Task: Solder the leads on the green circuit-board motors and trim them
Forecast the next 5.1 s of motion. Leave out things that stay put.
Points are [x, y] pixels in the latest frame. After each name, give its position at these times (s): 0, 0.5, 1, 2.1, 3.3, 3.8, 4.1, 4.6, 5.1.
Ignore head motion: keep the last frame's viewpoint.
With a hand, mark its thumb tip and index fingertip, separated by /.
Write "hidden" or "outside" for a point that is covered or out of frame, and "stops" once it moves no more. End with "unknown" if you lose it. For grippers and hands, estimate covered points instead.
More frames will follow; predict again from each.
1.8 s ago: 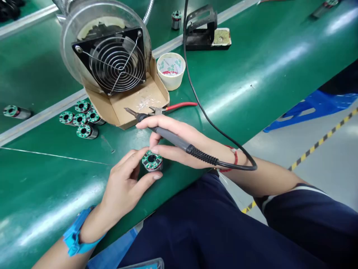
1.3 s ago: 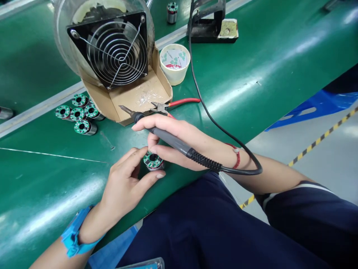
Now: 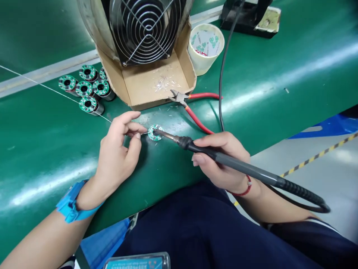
black soldering iron: [224, 158] [223, 164] [234, 156] [219, 98] [219, 93] [216, 93] [218, 92] [226, 90] [226, 95]
red-handled cutters: [190, 103] [190, 103] [190, 103] [192, 114] [187, 113] stops
thin solder wire: [59, 93] [68, 110] [71, 118] [72, 123] outside outside outside outside outside
green circuit-board motor: [155, 133] [156, 133] [157, 133] [157, 138] outside hidden hidden hidden hidden
green circuit-board motor: hidden hidden hidden [51, 46] [51, 46] outside outside [9, 92] [58, 124]
green circuit-board motor: hidden hidden hidden hidden [68, 6] [68, 6] [68, 6] [9, 61] [72, 106]
left hand: [137, 136]/[138, 115] [143, 137]/[148, 121] [152, 141]/[156, 127] [161, 146]/[154, 128] [63, 43]/[49, 34] [7, 59]/outside [61, 41]/[45, 28] [41, 76]/[31, 66] [89, 133]/[61, 111]
right hand: [190, 154]/[194, 146] [187, 158]/[191, 152] [190, 150]/[193, 145] [203, 123]/[197, 108] [199, 91]/[197, 76] [202, 90]/[198, 71] [204, 87]/[198, 72] [209, 86]/[205, 69] [208, 96]/[206, 69]

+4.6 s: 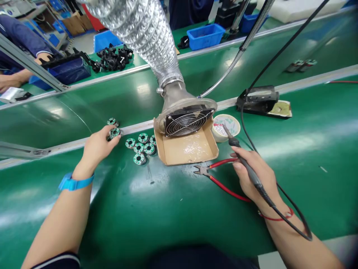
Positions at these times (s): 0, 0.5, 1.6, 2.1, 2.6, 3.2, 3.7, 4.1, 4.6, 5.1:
black soldering iron: [249, 170] [249, 176] [215, 196] [214, 201] [193, 189] [245, 227] [259, 217] [260, 212] [270, 202] [235, 164]
thin solder wire: [78, 117] [87, 149] [137, 191] [136, 188] [128, 179] [127, 176] [135, 176] [138, 174] stops
green circuit-board motor: [114, 155] [127, 174] [198, 217] [197, 214] [185, 194] [188, 185] [188, 185] [188, 186] [189, 186] [185, 187]
green circuit-board motor: [114, 134] [132, 156] stops
left hand: [121, 137]/[117, 128] [135, 177]/[123, 157] [192, 226]/[201, 198] [191, 221]/[200, 200] [179, 210]/[176, 171] [175, 193]/[175, 193] [176, 192]/[177, 192] [182, 191]/[185, 177] stops
right hand: [233, 163]/[229, 149] [232, 169]/[229, 153] [201, 205]/[185, 182] [200, 209]/[190, 192] [184, 200]/[175, 186] [219, 213]/[215, 196] [235, 204]/[226, 200] [233, 199]/[225, 197] [249, 188]/[240, 181] [217, 186]/[218, 164]

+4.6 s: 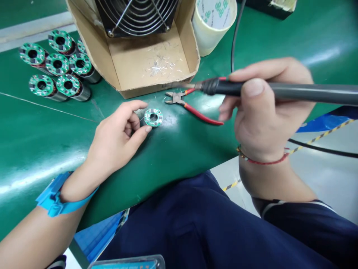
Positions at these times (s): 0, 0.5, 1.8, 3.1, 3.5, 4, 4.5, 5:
black soldering iron: [274, 90] [213, 80] [205, 71] [263, 92] [196, 110] [183, 119] [167, 119] [231, 126]
red-handled cutters: [188, 100] [187, 99] [186, 85] [192, 87] stops
thin solder wire: [48, 107] [41, 105] outside hidden outside outside [2, 113] [13, 87]
green circuit-board motor: [153, 117] [147, 118] outside outside outside hidden hidden hidden
green circuit-board motor: [34, 55] [34, 55] [34, 55] [62, 95] [156, 142] [156, 147] [153, 127] [152, 119]
left hand: [146, 128]/[146, 107] [148, 129]/[147, 109] outside [88, 105]/[62, 75] [162, 154]/[163, 126] [163, 160]/[163, 139] [147, 136]/[146, 121] [131, 129]/[139, 128]
right hand: [244, 80]/[229, 77] [189, 116]/[191, 88] [183, 95]/[188, 75] [223, 92]/[241, 39] [163, 129]/[144, 86] [161, 131]/[134, 110] [141, 143]/[141, 101] [186, 124]/[185, 104]

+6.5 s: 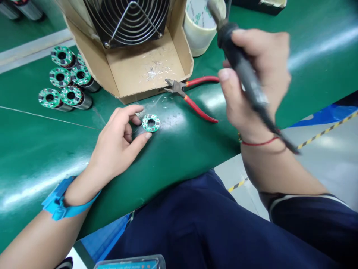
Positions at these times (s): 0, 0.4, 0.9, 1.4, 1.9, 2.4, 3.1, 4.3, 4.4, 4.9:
black soldering iron: [243, 71] [211, 85] [202, 112] [206, 78] [214, 81] [212, 76] [217, 76] [191, 115] [190, 115] [182, 117]
red-handled cutters: [187, 90] [186, 99] [177, 129] [182, 83] [185, 90] stops
thin solder wire: [48, 117] [44, 117] [51, 121] outside outside outside outside outside outside outside
green circuit-board motor: [151, 123] [147, 125] [150, 130] [78, 68] outside outside stops
green circuit-board motor: hidden hidden hidden outside outside outside [26, 123] [156, 148] [155, 150] [151, 144]
green circuit-board motor: hidden hidden hidden outside outside outside [75, 126] stops
left hand: [146, 134]/[144, 108] [148, 134]/[146, 117] [152, 137]/[145, 123] unknown
right hand: [220, 75]/[222, 44] [188, 117]/[193, 91] [193, 132]/[183, 117] [184, 101]/[188, 81] [195, 78]/[191, 61] [194, 76]/[192, 61] [199, 80]/[196, 62] [162, 130]/[135, 91] [162, 132]/[134, 97] [156, 139]/[137, 106]

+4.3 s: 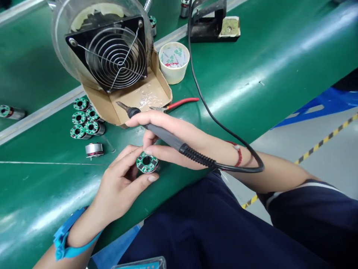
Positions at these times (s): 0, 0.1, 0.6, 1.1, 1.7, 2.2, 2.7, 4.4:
black soldering iron: [165, 135] [164, 136] [160, 138] [162, 142] [202, 146] [204, 147] hidden [182, 102]
red-handled cutters: [171, 107] [171, 107] [171, 107] [171, 107] [171, 107] [171, 107] [171, 107] [163, 115]
thin solder wire: [53, 163] [53, 162] [48, 157] [43, 151] [67, 141] [74, 147] [76, 147] outside
green circuit-board motor: [147, 162] [146, 163] [146, 159] [146, 141] [147, 141] [146, 141] [146, 142] [22, 95]
left hand: [156, 172]/[157, 149] [156, 173]/[158, 150] [154, 164]/[152, 150] [130, 151]/[127, 143] [135, 150]/[136, 138] [145, 148]/[146, 134] [146, 149]/[145, 134] [47, 97]/[24, 99]
right hand: [146, 149]/[125, 127] [146, 150]/[125, 131] [144, 155]/[128, 135] [152, 143]/[132, 128] [179, 147]/[176, 142] [175, 148]/[175, 143] unknown

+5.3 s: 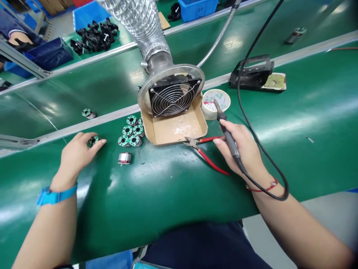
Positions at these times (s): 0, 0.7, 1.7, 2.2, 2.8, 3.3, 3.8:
black soldering iron: [229, 140] [225, 187] [206, 177] [184, 165] [190, 165] [183, 185] [234, 187]
thin solder wire: [45, 118] [97, 161] [118, 161] [95, 137] [71, 111] [102, 142] [107, 147]
green circuit-board motor: [93, 140] [161, 177] [179, 182] [176, 160] stops
green circuit-board motor: hidden [138, 110] [138, 110] [109, 103] [121, 130] stops
left hand: [107, 141]/[101, 139] [167, 190]/[166, 169] [182, 190]/[183, 175] [115, 105]/[103, 97] [105, 128]/[104, 127] [166, 175]/[165, 166] [162, 164]/[164, 162]
right hand: [215, 140]/[218, 120] [197, 176]/[188, 163] [182, 183]/[178, 161] [179, 167]/[170, 152] [184, 169]/[175, 157] [171, 179]/[164, 170] [205, 178]/[204, 168]

